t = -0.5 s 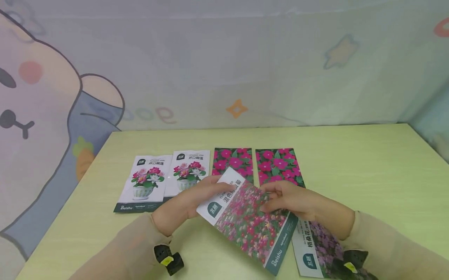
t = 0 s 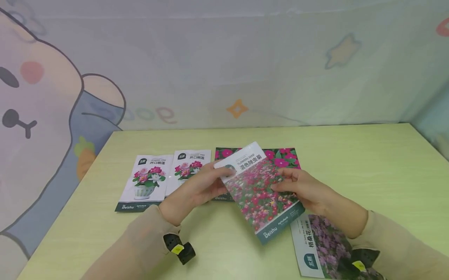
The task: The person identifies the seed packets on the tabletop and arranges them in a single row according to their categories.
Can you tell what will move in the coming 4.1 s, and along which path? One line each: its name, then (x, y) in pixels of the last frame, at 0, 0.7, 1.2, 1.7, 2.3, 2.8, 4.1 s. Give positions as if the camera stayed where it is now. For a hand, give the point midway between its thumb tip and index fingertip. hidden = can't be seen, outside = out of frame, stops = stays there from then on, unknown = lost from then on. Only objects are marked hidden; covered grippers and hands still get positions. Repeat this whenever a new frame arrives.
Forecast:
seed packet with mixed red and pink flowers: (260, 191) (278, 170) (295, 163) (318, 166) (333, 174) (335, 172) (333, 167)
left hand: (235, 168) (258, 176) (270, 167) (293, 168) (307, 176) (305, 176) (285, 193)
right hand: (267, 178) (285, 163) (305, 162) (328, 163) (340, 168) (340, 170) (363, 194)

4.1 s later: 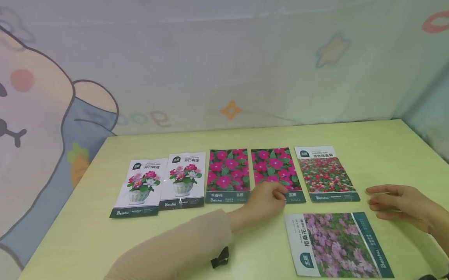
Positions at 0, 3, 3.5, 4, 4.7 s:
seed packet with purple cosmos flowers: (336, 244) (342, 165) (354, 165) (368, 166) (376, 166)
left hand: (280, 193) (310, 173) (324, 169) (339, 169) (349, 168)
right hand: (357, 191) (357, 179) (375, 178) (390, 177) (395, 176)

